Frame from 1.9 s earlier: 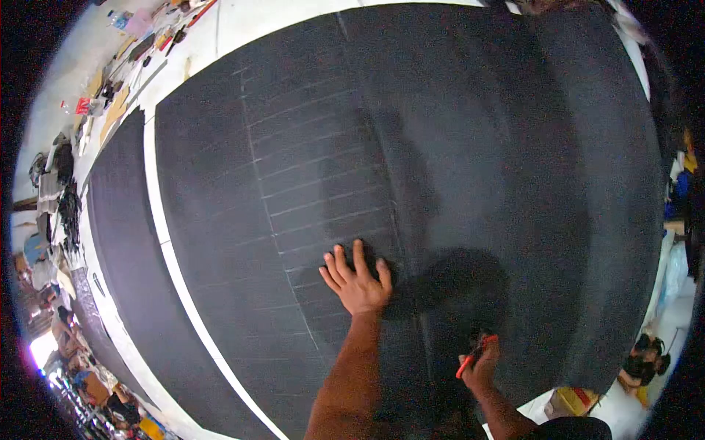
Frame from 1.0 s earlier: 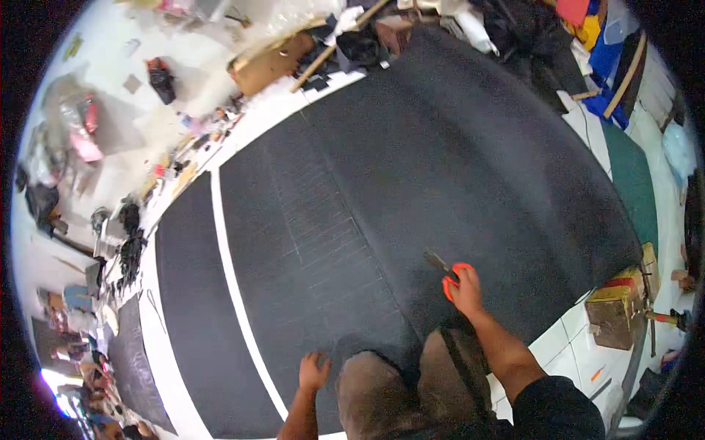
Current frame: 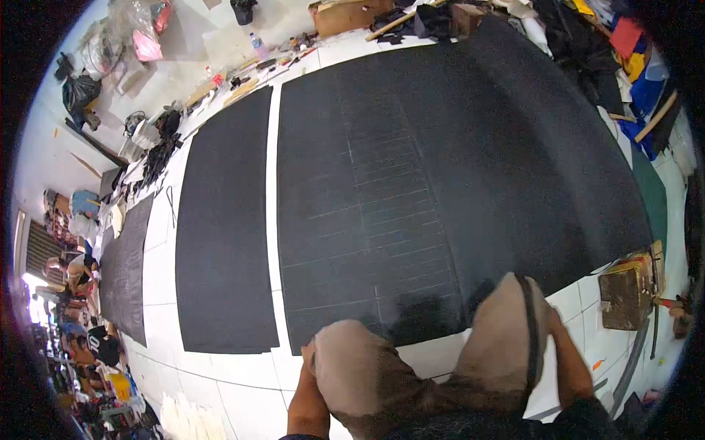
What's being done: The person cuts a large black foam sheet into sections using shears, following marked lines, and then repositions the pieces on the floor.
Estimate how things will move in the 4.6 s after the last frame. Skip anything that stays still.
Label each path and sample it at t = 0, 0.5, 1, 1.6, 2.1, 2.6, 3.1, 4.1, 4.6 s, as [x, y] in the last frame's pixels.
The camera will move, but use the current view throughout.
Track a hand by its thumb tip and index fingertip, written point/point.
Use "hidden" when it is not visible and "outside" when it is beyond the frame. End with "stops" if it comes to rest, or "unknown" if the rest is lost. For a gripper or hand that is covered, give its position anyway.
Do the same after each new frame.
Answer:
black foam panel with marked lines: [352, 181] [341, 209] [330, 227] [295, 252] [261, 263] [239, 242] [243, 242] [241, 226] [237, 225]
left hand: [320, 337]/[306, 342] [310, 344]/[307, 348] [298, 328]/[292, 322] [267, 374]/[259, 371] [253, 375]/[259, 370] [245, 345]/[241, 347] [247, 359]/[243, 357] [264, 272]/[257, 261] [259, 266]/[253, 257]
right hand: [532, 316]/[535, 309] [450, 269]/[466, 261] [425, 293]/[447, 283] [386, 328]/[403, 310] [345, 331]/[354, 313] [316, 302]/[317, 285] [367, 287]/[365, 280] stops

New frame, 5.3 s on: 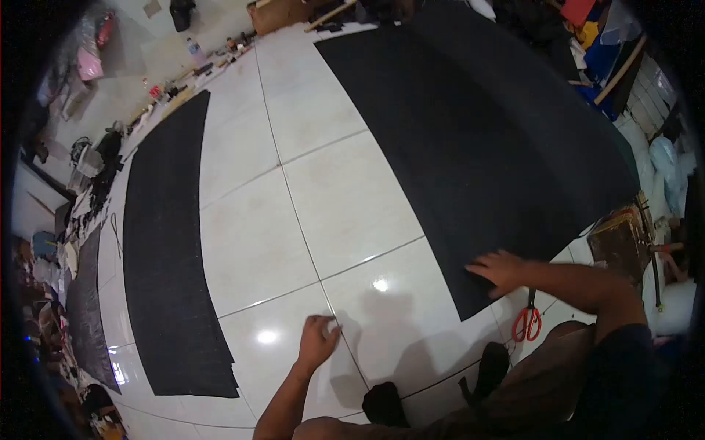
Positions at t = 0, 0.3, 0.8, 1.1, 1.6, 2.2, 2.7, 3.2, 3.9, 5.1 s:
black foam panel with marked lines: [165, 242] [165, 242] [165, 242] [165, 242] [165, 242] [165, 242] [165, 242] [163, 266] [193, 282] [262, 242]
large black foam sheet: [490, 137] [493, 135] [505, 140] [504, 148] [462, 154] [400, 195] [403, 197] [435, 158] stops
left hand: [338, 330]/[332, 320] [364, 308]/[355, 297] [445, 208]/[441, 211] [408, 222]/[401, 212] [260, 315]/[253, 305] [243, 356]/[234, 351] [243, 341]/[235, 335] [223, 358]/[215, 356] [263, 306]/[260, 302] [259, 380]/[239, 384]
right hand: [492, 293]/[470, 268] [503, 295]/[487, 276] [491, 273]/[485, 252] [556, 246]/[561, 220] [560, 244]/[556, 233] [519, 288]/[515, 269] [521, 284]/[515, 257] [523, 295]/[514, 261] [466, 260]/[474, 247] [389, 277]/[405, 262]

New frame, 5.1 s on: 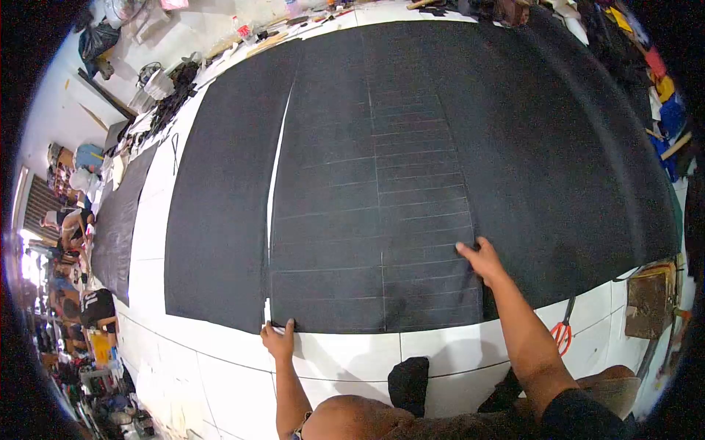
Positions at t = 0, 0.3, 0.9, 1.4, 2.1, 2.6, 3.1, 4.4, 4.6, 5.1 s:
black foam panel with marked lines: [363, 170] [364, 171] [373, 169] [375, 168] [366, 188] [372, 197] [399, 189] [398, 189] [396, 188] [377, 168]
left hand: [291, 321]/[267, 321] [294, 318]/[271, 320] [297, 310]/[281, 312] [291, 323]/[283, 315] [289, 332]/[282, 324] stops
right hand: [460, 248]/[475, 240] [471, 259]/[487, 249] [475, 266]/[492, 252] [482, 273]/[500, 257] [489, 278]/[497, 266] [489, 276]/[497, 263] [489, 276]/[499, 266] [490, 277]/[499, 268] [492, 277]/[501, 266] [498, 325]/[491, 317]

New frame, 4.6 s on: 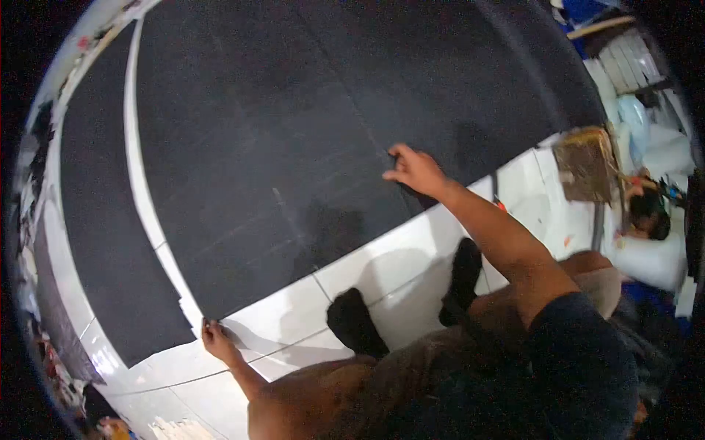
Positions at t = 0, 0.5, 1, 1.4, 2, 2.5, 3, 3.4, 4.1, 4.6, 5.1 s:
orange-handled shears: [497, 199] [497, 199] [497, 199] [497, 199] [497, 199] [497, 199] [497, 199] [497, 203] [468, 238] [449, 256] [443, 252]
black foam panel with marked lines: [237, 121] [218, 108] [224, 111] [235, 120] [238, 125] [250, 114] stops
left hand: [213, 320]/[206, 316] [211, 321]/[205, 316] [210, 323]/[203, 317] [218, 324]/[202, 317] [216, 323]/[205, 318] [210, 323]/[209, 317] [190, 296]/[179, 288] [378, 217]/[373, 198] [407, 222]/[406, 208] [411, 225]/[409, 209] [410, 225]/[410, 219]
right hand: [389, 177]/[396, 161] [418, 227]/[406, 220] [416, 226]/[405, 218] [422, 219]/[412, 211] [422, 218]/[412, 210] [483, 151]/[483, 145] [464, 155]/[463, 148] [487, 215]/[496, 207] [473, 267]/[469, 254] [449, 275]/[446, 267] [445, 270]/[443, 271]

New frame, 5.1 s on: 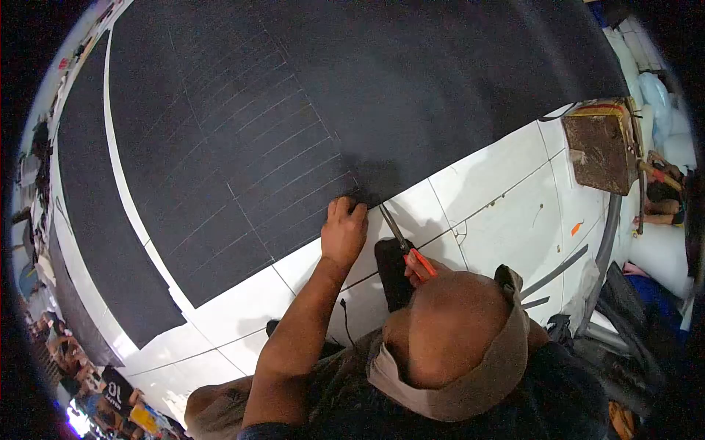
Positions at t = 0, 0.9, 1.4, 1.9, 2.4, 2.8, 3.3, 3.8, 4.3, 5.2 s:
orange-handled shears: [404, 245] [395, 242] [394, 240] [389, 231] [384, 220] [379, 212] [372, 200] [376, 195] [372, 196] [347, 154]
left hand: [362, 217]/[362, 210] [363, 216]/[363, 210] [362, 215]/[361, 208] [360, 217]/[361, 208] [357, 217]/[358, 209] [357, 216]/[357, 210] [358, 216]/[356, 208] [374, 230]/[369, 200] [376, 229]/[373, 200] [376, 228]/[373, 205]
right hand: [401, 269]/[406, 266] [385, 250]/[394, 265] [390, 251]/[399, 265] [385, 240]/[398, 253] [378, 230]/[391, 244] [372, 222]/[386, 237] [364, 210]/[381, 226] [372, 204]/[381, 225] [366, 205]/[377, 219] [340, 160]/[358, 180]

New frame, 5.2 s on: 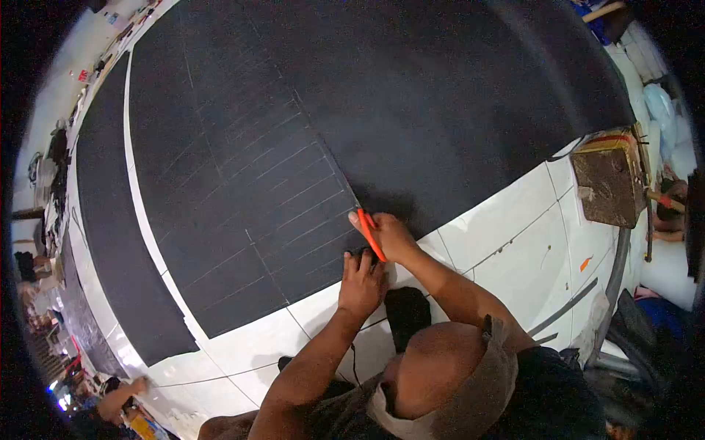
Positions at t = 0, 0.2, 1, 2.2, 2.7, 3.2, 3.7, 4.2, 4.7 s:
orange-handled shears: [359, 209] [354, 200] [327, 150] [289, 83] [274, 60] [269, 46] [262, 38] [264, 40] [259, 33]
left hand: [386, 278]/[384, 257] [384, 277]/[384, 251] [387, 276]/[386, 248] [390, 281]/[385, 249] [381, 277]/[382, 246] [383, 279]/[383, 249] [386, 284]/[385, 252] [287, 78]/[264, 70] [286, 78]/[263, 72]
right hand: [353, 218]/[370, 235] [346, 206]/[369, 229] [317, 157]/[347, 182] [278, 85]/[298, 110] [261, 62]/[283, 83] [256, 50]/[277, 65] [251, 40]/[271, 58] [253, 40]/[273, 60] [249, 33]/[267, 52]

